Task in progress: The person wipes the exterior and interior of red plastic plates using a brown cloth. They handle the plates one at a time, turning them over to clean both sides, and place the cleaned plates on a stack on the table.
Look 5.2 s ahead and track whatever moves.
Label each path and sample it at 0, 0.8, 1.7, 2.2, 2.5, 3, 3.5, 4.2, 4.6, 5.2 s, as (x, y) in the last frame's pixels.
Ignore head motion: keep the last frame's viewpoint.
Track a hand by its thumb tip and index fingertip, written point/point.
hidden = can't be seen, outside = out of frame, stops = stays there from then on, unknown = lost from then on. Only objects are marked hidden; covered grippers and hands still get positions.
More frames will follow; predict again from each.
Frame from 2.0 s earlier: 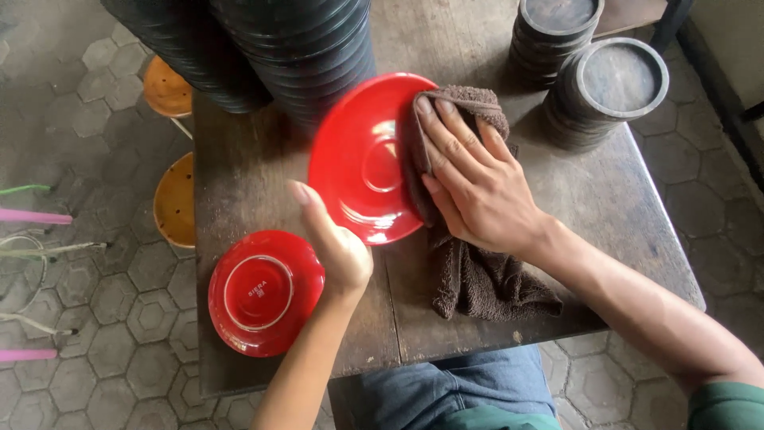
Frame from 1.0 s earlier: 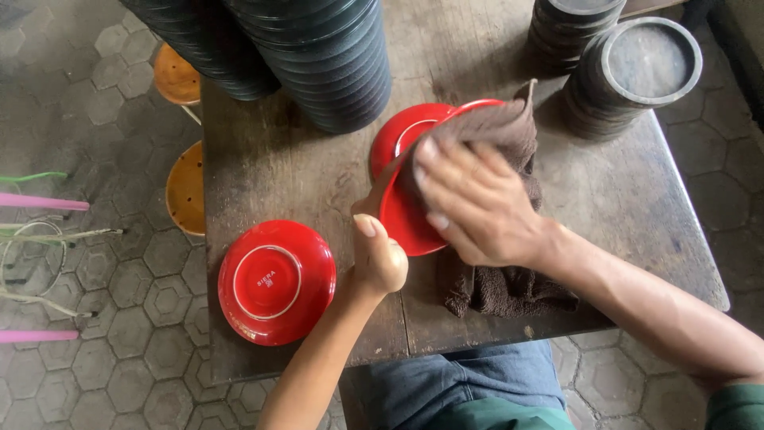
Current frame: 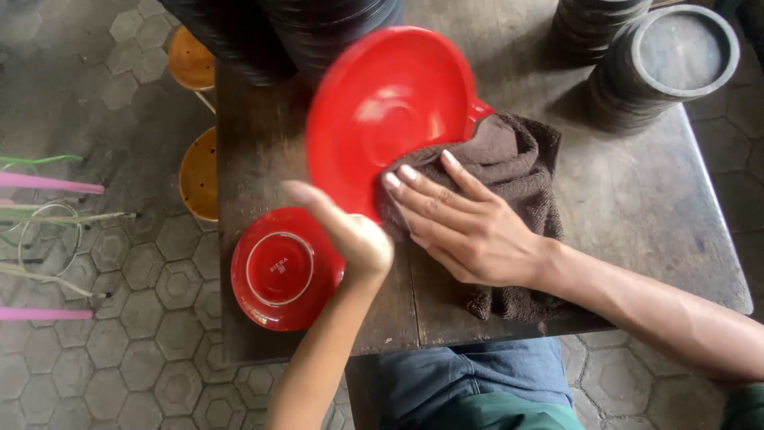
red plate: (392, 125) (398, 135) (454, 150) (378, 122) (444, 143) (404, 137) (361, 218) (315, 239) (313, 261) (301, 269)
brown cloth: (492, 205) (490, 209) (494, 219) (498, 209) (499, 216) (517, 202) (518, 214) (507, 193) stops
left hand: (293, 192)/(322, 132) (311, 193)/(310, 170) (359, 174)/(405, 167) (314, 189)/(286, 170) (338, 171)/(402, 145) (276, 166)/(337, 106) (267, 283)/(297, 275) (342, 329)/(321, 271) (332, 337)/(319, 284) (324, 330)/(313, 282)
right hand: (418, 233)/(394, 197) (416, 234)/(389, 206) (429, 231)/(402, 190) (451, 200)/(420, 158) (425, 252)/(397, 219) (538, 152)/(529, 100) (443, 175)/(418, 210) (320, 182)/(279, 170) (297, 212)/(278, 195) (291, 229)/(278, 207)

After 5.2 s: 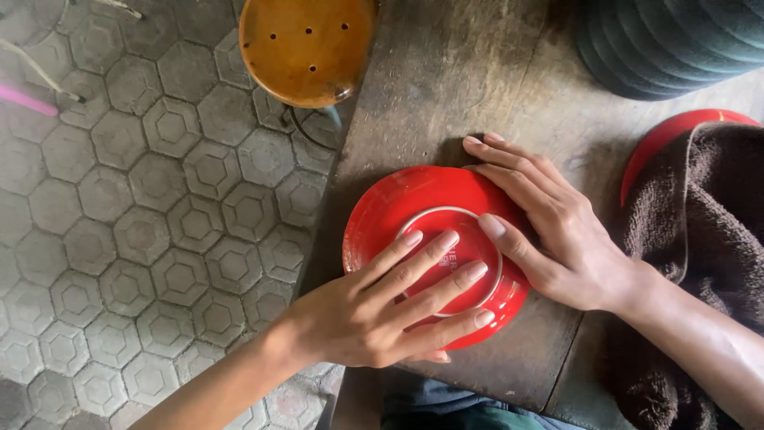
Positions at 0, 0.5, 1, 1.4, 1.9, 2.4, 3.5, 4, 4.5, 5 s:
red plate: (700, 182) (700, 182) (700, 182) (700, 182) (700, 182) (706, 192) (687, 203) (663, 240) (671, 253) (694, 249)
brown cloth: (698, 269) (698, 269) (698, 269) (656, 281) (689, 336) (682, 335) (677, 348) (685, 357) (684, 360) (714, 372)
left hand: (461, 364)/(491, 311) (451, 351)/(484, 311) (466, 406)/(480, 305) outside outside/(718, 106) (761, 247)/(757, 147) (742, 258)/(715, 139) (722, 296)/(674, 182) (750, 324)/(693, 202) outside/(736, 203)
right hand: (488, 220)/(466, 167) (485, 222)/(465, 151) (548, 210)/(525, 161) (713, 229)/(754, 193) outside outside outside outside (758, 308)/outside outside

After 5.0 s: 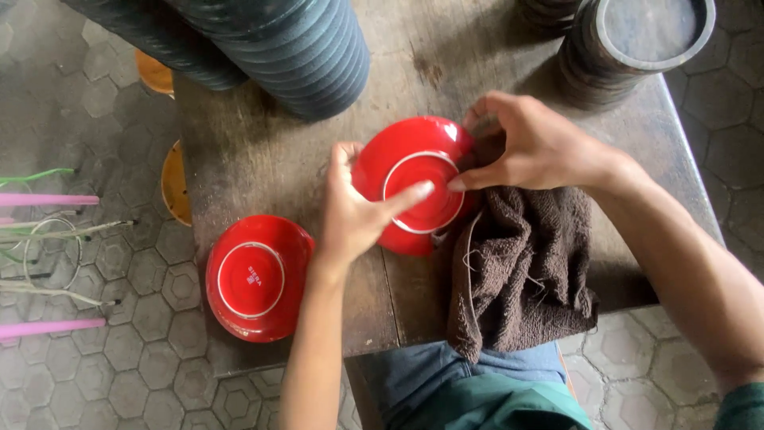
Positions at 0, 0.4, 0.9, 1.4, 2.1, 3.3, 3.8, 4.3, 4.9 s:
red plate: (417, 185) (384, 149) (377, 149) (377, 149) (395, 158) (387, 163) (429, 190) (417, 185) (401, 181)
brown cloth: (522, 253) (500, 205) (509, 221) (481, 184) (475, 196) (476, 205) (492, 224) (479, 212) (474, 213)
left hand: (423, 197)/(367, 158) (381, 161)/(349, 155) (378, 168)/(349, 169) (375, 172)/(351, 167) (397, 189)/(370, 186) (376, 185)/(349, 165) (436, 214)/(419, 203) (437, 209)/(417, 201) (410, 204)/(395, 215)
right hand: (451, 191)/(458, 141) (509, 93)/(488, 27) (486, 146)/(513, 129) (533, 143)/(527, 137) (457, 202)/(444, 185) (489, 169)/(479, 179) (478, 155)/(476, 163) (471, 200)/(460, 189) (468, 183)/(449, 165)

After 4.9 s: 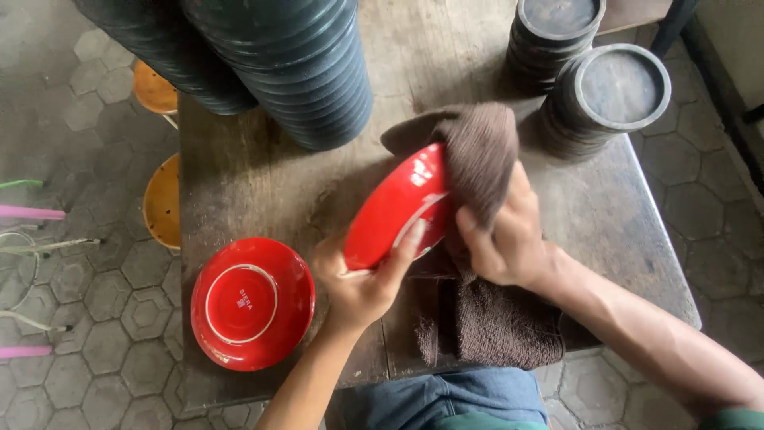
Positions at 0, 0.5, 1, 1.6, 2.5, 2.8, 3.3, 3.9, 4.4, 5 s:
red plate: (403, 209) (393, 197) (386, 199) (403, 206) (360, 175) (333, 164) (414, 180) (371, 163) (345, 181) (337, 180)
brown cloth: (480, 239) (481, 238) (492, 245) (492, 240) (487, 241) (465, 248) (462, 259) (463, 246) (475, 249) (465, 251)
left hand: (418, 228)/(403, 239) (413, 220)/(392, 213) (396, 219)/(359, 191) (397, 218)/(384, 196) (310, 200)/(319, 159) (260, 207)/(287, 164) (311, 241)/(398, 208) (257, 220)/(329, 158) (274, 223)/(285, 172) (274, 240)/(294, 186)
right hand: (471, 213)/(452, 195) (465, 219)/(459, 212) (477, 196)/(455, 202) (461, 221)/(451, 182) (449, 223)/(444, 167) (396, 277)/(389, 250) (399, 284)/(370, 246) (409, 283)/(371, 264) (452, 218)/(430, 176) (408, 268)/(400, 237)

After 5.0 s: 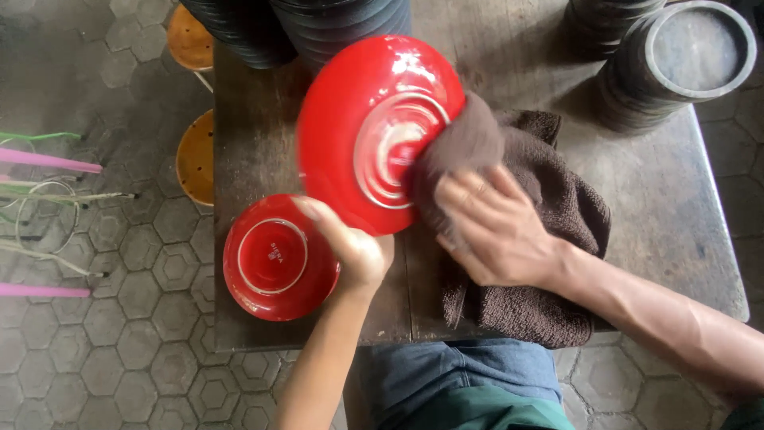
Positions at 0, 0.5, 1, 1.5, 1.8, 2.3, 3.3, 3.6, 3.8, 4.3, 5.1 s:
red plate: (383, 135) (434, 158) (451, 176) (383, 140) (415, 150) (422, 152) (437, 159) (455, 168) (445, 165) (410, 143) (469, 167)
brown cloth: (507, 221) (516, 225) (526, 212) (497, 190) (519, 209) (501, 201) (515, 223) (509, 225) (518, 215) (498, 235) (530, 281)
left hand: (317, 192)/(338, 140) (324, 202)/(375, 130) (365, 191)/(418, 176) (280, 160)/(339, 111) (309, 168)/(374, 116) (324, 171)/(387, 130) (375, 215)/(379, 249) (391, 205)/(430, 232) (364, 201)/(413, 213) (338, 196)/(374, 156) (495, 243)/(455, 160)
right hand: (446, 235)/(439, 202) (468, 233)/(445, 192) (485, 202)/(487, 146) (460, 260)/(417, 232) (485, 202)/(472, 156) (464, 250)/(432, 213) (474, 210)/(469, 162) (481, 252)/(446, 233) (502, 186)/(485, 126) (437, 269)/(406, 240) (522, 147)/(506, 123)

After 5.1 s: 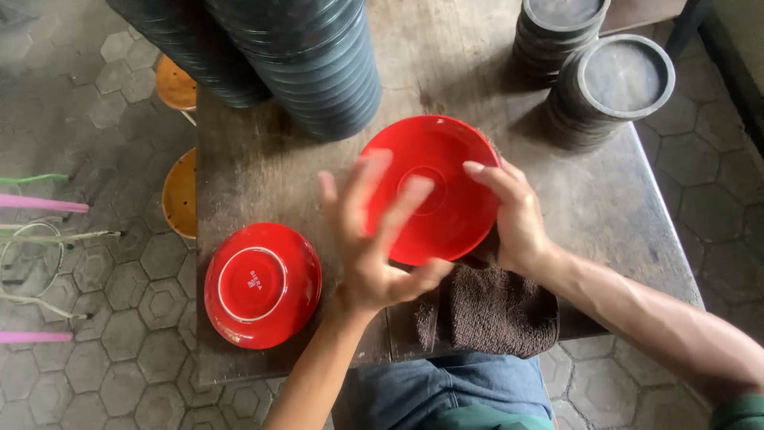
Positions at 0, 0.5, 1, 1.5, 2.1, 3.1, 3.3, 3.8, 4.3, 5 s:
red plate: (426, 190) (422, 183) (416, 196) (404, 189) (407, 196) (386, 172) (359, 161) (421, 167) (348, 156) (414, 181)
brown cloth: (489, 293) (488, 265) (466, 221) (467, 225) (454, 221) (453, 243) (449, 240) (459, 253) (455, 246) (458, 246)
left hand: (444, 258)/(404, 184) (328, 180)/(371, 145) (361, 211)/(395, 200) (328, 224)/(372, 178) (341, 233)/(394, 172) (295, 208)/(363, 163) (275, 216)/(316, 161) (348, 221)/(401, 189) (255, 218)/(302, 153) (348, 232)/(381, 193)
right hand: (470, 169)/(457, 148) (495, 133)/(468, 123) (433, 241)/(414, 182) (421, 226)/(400, 174) (403, 262)/(382, 203) (404, 287)/(361, 253) (405, 281)/(360, 246) (409, 276)/(377, 229) (406, 269)/(371, 233) (412, 248)/(388, 203)

